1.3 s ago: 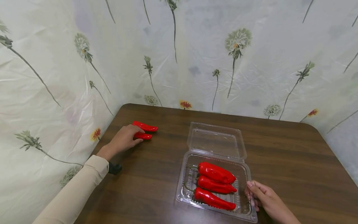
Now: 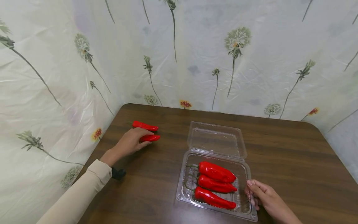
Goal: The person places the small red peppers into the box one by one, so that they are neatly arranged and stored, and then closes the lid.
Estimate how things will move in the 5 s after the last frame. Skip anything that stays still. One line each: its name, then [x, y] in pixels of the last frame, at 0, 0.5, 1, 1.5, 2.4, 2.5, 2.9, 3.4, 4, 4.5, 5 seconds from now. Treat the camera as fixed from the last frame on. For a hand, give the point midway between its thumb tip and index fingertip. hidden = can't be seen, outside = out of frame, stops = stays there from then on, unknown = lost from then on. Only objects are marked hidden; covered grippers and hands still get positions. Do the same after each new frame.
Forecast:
small red pepper: [148, 138] [158, 141] [173, 149] [193, 162] [216, 182] [217, 184] [222, 187] [222, 190] stops
left hand: [159, 138] [170, 141] [185, 148] [203, 161] [223, 179] [224, 181] [229, 185] [230, 189] [229, 191] [224, 185] [202, 159]

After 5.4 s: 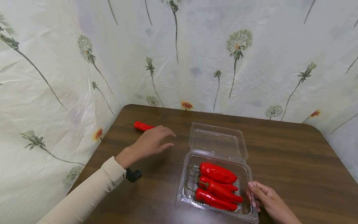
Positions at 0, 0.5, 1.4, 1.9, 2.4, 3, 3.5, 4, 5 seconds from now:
small red pepper: [145, 127] [145, 127] [148, 128] [148, 128] [148, 128] [149, 130] [153, 130] [162, 134] [190, 150]
left hand: [181, 140] [170, 134] [162, 128] [160, 130] [160, 130] [161, 131] [165, 132] [173, 135] [200, 151]

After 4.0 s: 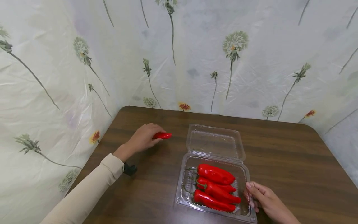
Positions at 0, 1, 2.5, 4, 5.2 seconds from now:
small red pepper: [159, 135] [187, 151] [222, 183] stops
left hand: [171, 136] [198, 152] [233, 182] [227, 176] [194, 131]
right hand: [251, 188] [252, 188] [252, 188] [252, 188] [258, 217]

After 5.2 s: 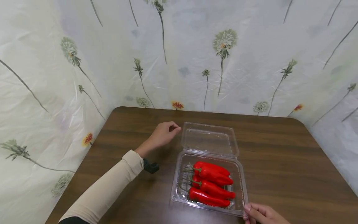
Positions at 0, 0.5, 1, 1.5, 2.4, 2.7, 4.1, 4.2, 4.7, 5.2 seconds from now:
clear plastic hinged box lid: [209, 139] [210, 139] [210, 138] [211, 133] [215, 140] [216, 158] [209, 181] stops
left hand: [187, 129] [190, 134] [191, 135] [191, 131] [185, 145] [183, 152] [182, 164] stops

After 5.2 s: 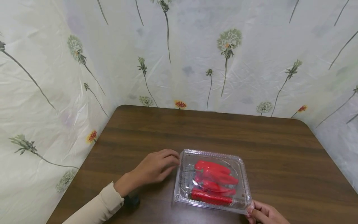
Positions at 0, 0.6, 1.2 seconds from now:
left hand: [184, 164] [176, 176] [184, 201]

